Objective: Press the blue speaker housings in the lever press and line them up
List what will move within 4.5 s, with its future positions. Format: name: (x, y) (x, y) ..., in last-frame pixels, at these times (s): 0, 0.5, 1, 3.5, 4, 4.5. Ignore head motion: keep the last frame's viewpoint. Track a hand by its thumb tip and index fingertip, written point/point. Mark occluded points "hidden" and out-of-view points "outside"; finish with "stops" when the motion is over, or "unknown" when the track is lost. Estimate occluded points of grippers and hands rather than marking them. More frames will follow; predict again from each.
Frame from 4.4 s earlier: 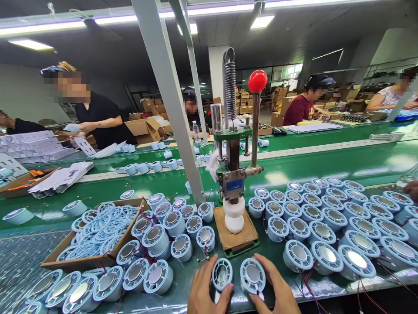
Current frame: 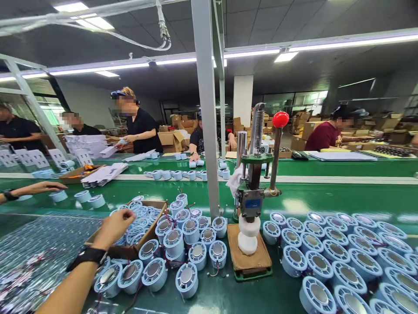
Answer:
press lever with red knob: (276, 154) (276, 154) (276, 154) (314, 216) (275, 154) (278, 150)
blue speaker housing: hidden hidden (283, 187) (248, 235) (248, 238) (248, 239)

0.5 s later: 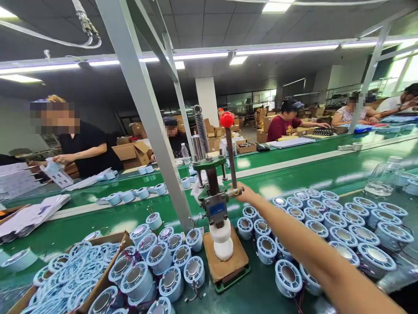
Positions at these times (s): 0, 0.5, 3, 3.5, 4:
press lever with red knob: (231, 154) (231, 154) (268, 217) (230, 159) (233, 155)
blue speaker housing: hidden (248, 187) (223, 248) (222, 251) (223, 252)

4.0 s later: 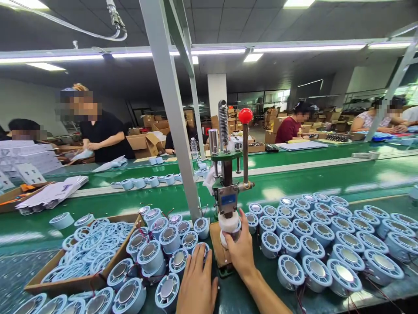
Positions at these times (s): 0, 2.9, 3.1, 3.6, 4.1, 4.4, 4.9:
blue speaker housing: hidden (251, 293) (252, 293) (251, 292) (226, 294) (225, 293) hidden
blue plastic ring cover: hidden (219, 308) (219, 304) (213, 297) hidden hidden hidden
left hand: (207, 274)/(211, 249) (216, 301)/(219, 287) (222, 313)/(217, 282) (214, 308)/(211, 275) (221, 313)/(213, 267) (222, 309)/(218, 266) unknown
right hand: (227, 231)/(237, 211) (256, 307)/(242, 297) (257, 308)/(244, 292) (255, 305)/(249, 276) (237, 311)/(233, 272) (234, 305)/(233, 270) (247, 286)/(227, 256)

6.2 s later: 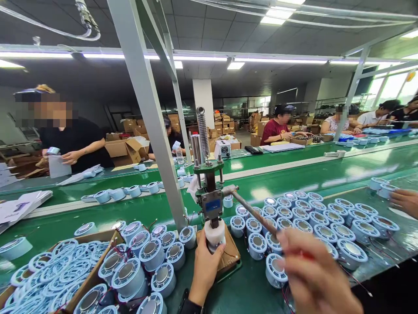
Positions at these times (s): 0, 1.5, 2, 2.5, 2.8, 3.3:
press lever with red knob: (261, 220) (229, 153) stops
blue speaker housing: (216, 245) (314, 172) hidden hidden hidden hidden
blue speaker housing: hidden hidden hidden (254, 187) (273, 236) (243, 311)
blue plastic ring cover: hidden hidden hidden (206, 308) (208, 313) outside
right hand: (278, 240)/(267, 240) (309, 168)/(313, 166) (283, 173)/(287, 171) (250, 186)/(251, 183) (273, 239)/(256, 226) outside/(237, 283)

